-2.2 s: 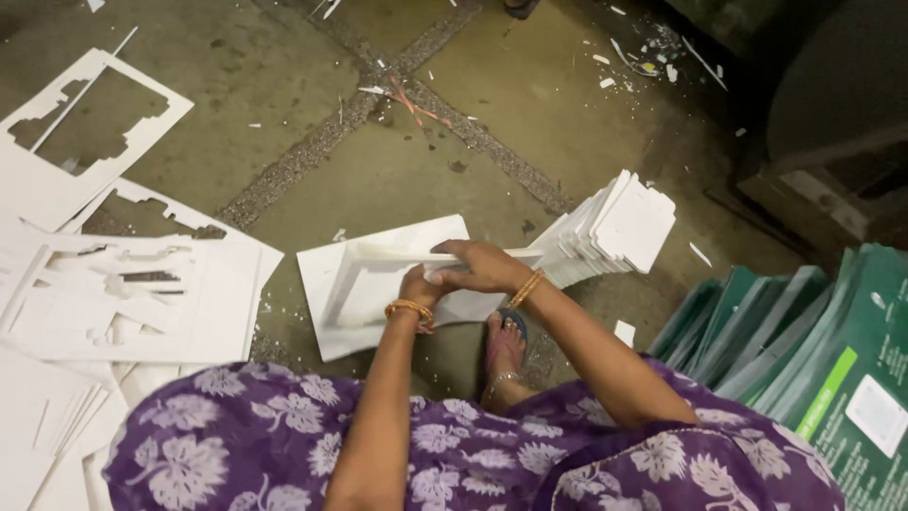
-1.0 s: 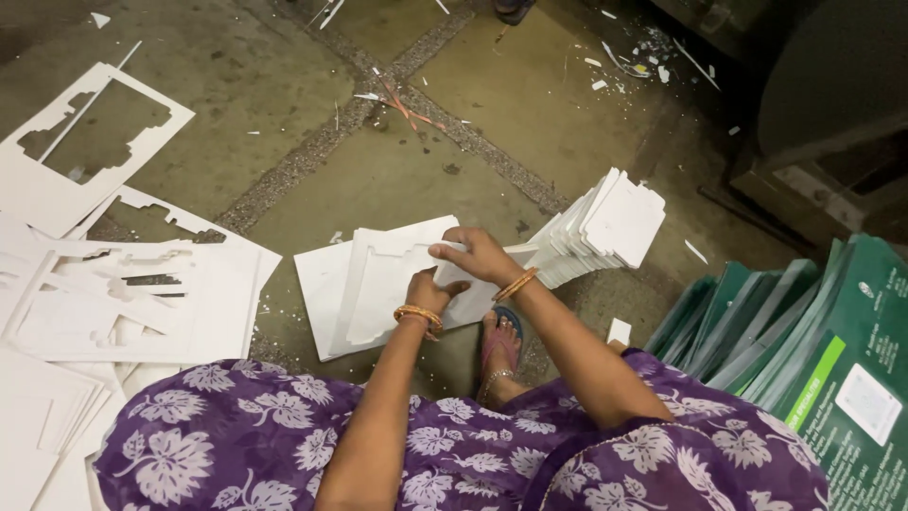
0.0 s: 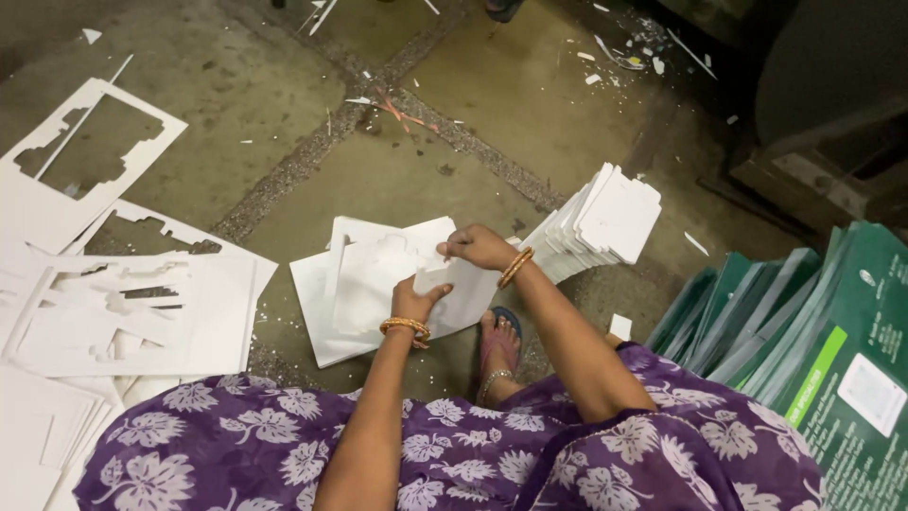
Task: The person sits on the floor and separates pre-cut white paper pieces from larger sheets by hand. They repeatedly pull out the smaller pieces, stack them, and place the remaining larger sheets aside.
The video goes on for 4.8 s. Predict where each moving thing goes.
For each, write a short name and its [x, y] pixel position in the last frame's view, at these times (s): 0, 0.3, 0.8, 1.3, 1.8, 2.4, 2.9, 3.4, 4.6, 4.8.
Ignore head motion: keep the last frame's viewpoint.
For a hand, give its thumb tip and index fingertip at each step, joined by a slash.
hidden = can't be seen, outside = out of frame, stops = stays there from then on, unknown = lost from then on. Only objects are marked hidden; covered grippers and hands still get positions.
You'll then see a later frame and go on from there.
white die-cut paper sheet frame: [414, 277] [415, 270] [421, 269] [434, 270] [451, 274] [385, 304] stops
white die-cut carton blanks: [383, 284] [389, 271] [383, 278] [382, 273] [368, 253] [416, 265] [428, 261] [434, 270] [443, 292] [405, 228]
left hand: [449, 286]/[439, 276] [448, 286]/[438, 281] [447, 283]/[433, 279] [444, 281]/[433, 278] [351, 242]/[348, 238] [407, 245]/[399, 245] [376, 230]/[411, 236] [406, 226]/[421, 255] [427, 227]/[437, 249] [340, 208]/[375, 244]
right hand: [441, 249]/[447, 255] [443, 231]/[452, 244] [430, 233]/[439, 245] [430, 228]/[445, 238] [442, 219]/[455, 204] [437, 229]/[438, 241] [452, 229]/[454, 239] [441, 234]/[429, 213] [462, 223]/[458, 216] [463, 196]/[466, 181]

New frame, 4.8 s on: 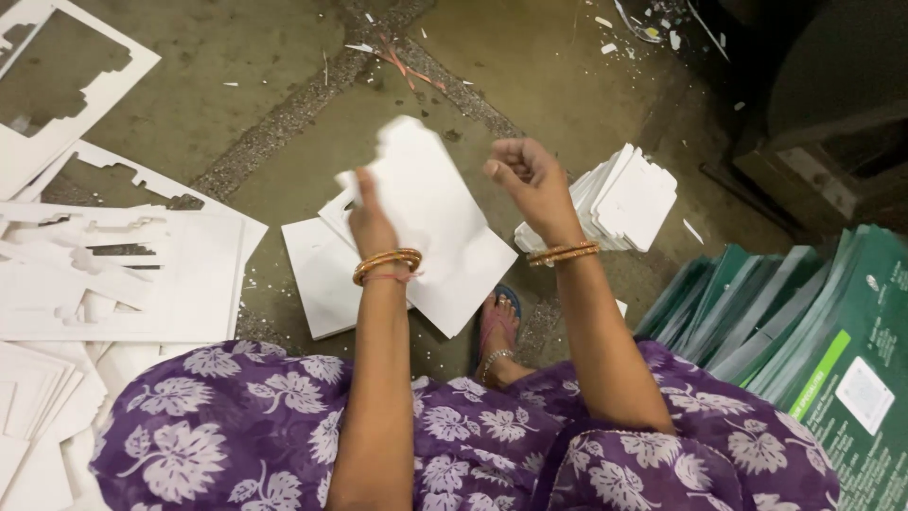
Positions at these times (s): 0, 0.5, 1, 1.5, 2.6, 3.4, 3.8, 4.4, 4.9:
white die-cut paper sheet frame: [443, 270] [443, 270] [443, 270] [443, 270] [443, 270] [443, 270] [443, 270] [439, 255] [431, 243]
white die-cut carton blanks: [423, 196] [346, 176] [335, 177] [342, 179] [357, 193] [424, 210] [471, 238] [645, 205] [637, 202]
left hand: [358, 168]/[387, 210] [260, 210]/[308, 195] [253, 211]/[313, 192] [258, 209]/[309, 185] [262, 203]/[297, 163] [372, 172]/[391, 178] [435, 192]/[450, 227] [390, 275]/[376, 283] [430, 288]/[436, 303]
right hand: [491, 166]/[494, 151] [435, 229]/[427, 207] [417, 245]/[416, 195] [416, 238]/[413, 196] [362, 295]/[368, 284] [471, 189]/[478, 155] [505, 206]/[495, 207] [680, 200]/[675, 201] [683, 191]/[704, 195]

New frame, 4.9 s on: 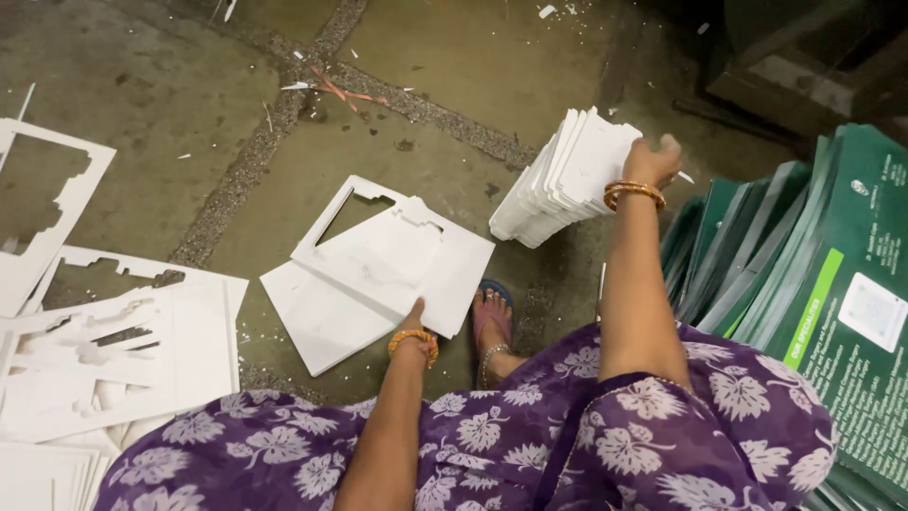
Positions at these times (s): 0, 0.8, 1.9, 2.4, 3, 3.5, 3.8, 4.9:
white die-cut paper sheet frame: [397, 258] [231, 225] outside stops
white die-cut paper sheet frame: hidden [386, 269] [370, 274] [370, 269] [375, 269] [362, 250] [360, 251] [359, 307]
left hand: [417, 299]/[429, 312] [275, 249]/[259, 253] [308, 301]/[274, 314] [293, 281]/[287, 296] [300, 291]/[295, 283] [312, 279]/[253, 268] [302, 277]/[261, 274] [320, 299]/[307, 280]
right hand: [643, 139]/[668, 137] [455, 163]/[455, 157] [449, 261]/[458, 265] [451, 257]/[459, 258] [376, 242]/[368, 224] [347, 256]/[346, 239] [337, 257]/[337, 238] [303, 243]/[318, 248]

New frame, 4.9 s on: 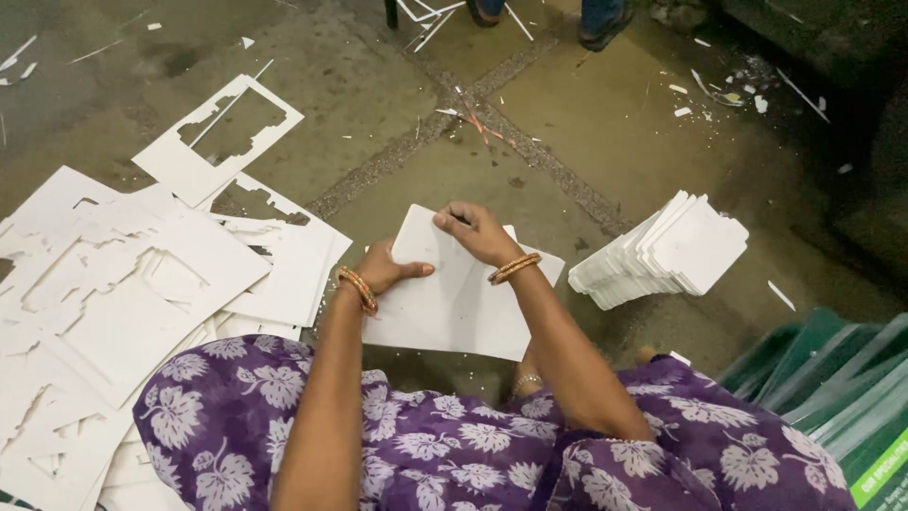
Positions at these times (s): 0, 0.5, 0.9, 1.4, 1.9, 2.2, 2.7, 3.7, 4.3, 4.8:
white die-cut paper sheet frame: [457, 291] [447, 296] [449, 303] [443, 301] [442, 306] [443, 308] [432, 307] [428, 307] [413, 302] [406, 262]
white die-cut carton blanks: [440, 270] [447, 275] [460, 289] [457, 283] [451, 281] [455, 284] [446, 286] [447, 285] [450, 282] [513, 218]
left hand: [431, 271]/[422, 253] [440, 275]/[438, 254] [450, 286]/[456, 264] [452, 271]/[449, 253] [428, 225]/[431, 248] [431, 229]/[436, 260] [419, 226]/[422, 259] [422, 221]/[431, 257] [398, 213]/[432, 229] [396, 212]/[407, 223]
right hand: [438, 219]/[444, 229] [439, 221]/[447, 237] [455, 225]/[455, 238] [466, 215]/[463, 209] [470, 233]/[462, 236] [465, 239]/[457, 231] [431, 241]/[427, 223] [436, 229]/[436, 222] [434, 229]/[459, 228] [554, 162]/[566, 194]

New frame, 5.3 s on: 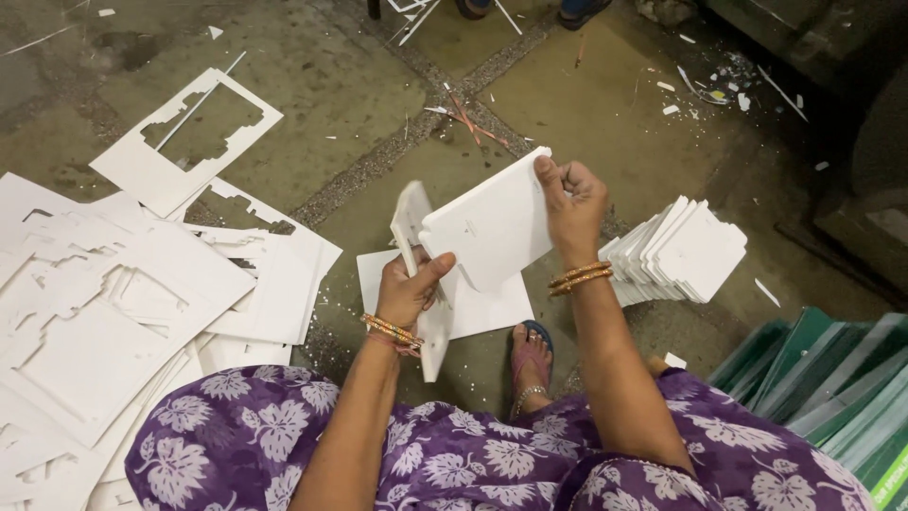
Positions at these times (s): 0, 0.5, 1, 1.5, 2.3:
white die-cut paper sheet frame: [424, 281] [423, 286] [423, 280] [344, 253] [255, 233]
white die-cut carton blanks: [490, 223] [501, 226] [610, 174] [735, 249] [698, 258]
left hand: [449, 258]/[448, 261] [454, 258]/[451, 270] [432, 241]/[447, 255] [373, 241]/[383, 254] [227, 206]/[253, 233]
right hand: [544, 162]/[550, 191] [555, 161]/[558, 192] [671, 109]/[676, 147] [754, 188]/[769, 206] [640, 160]/[662, 147]

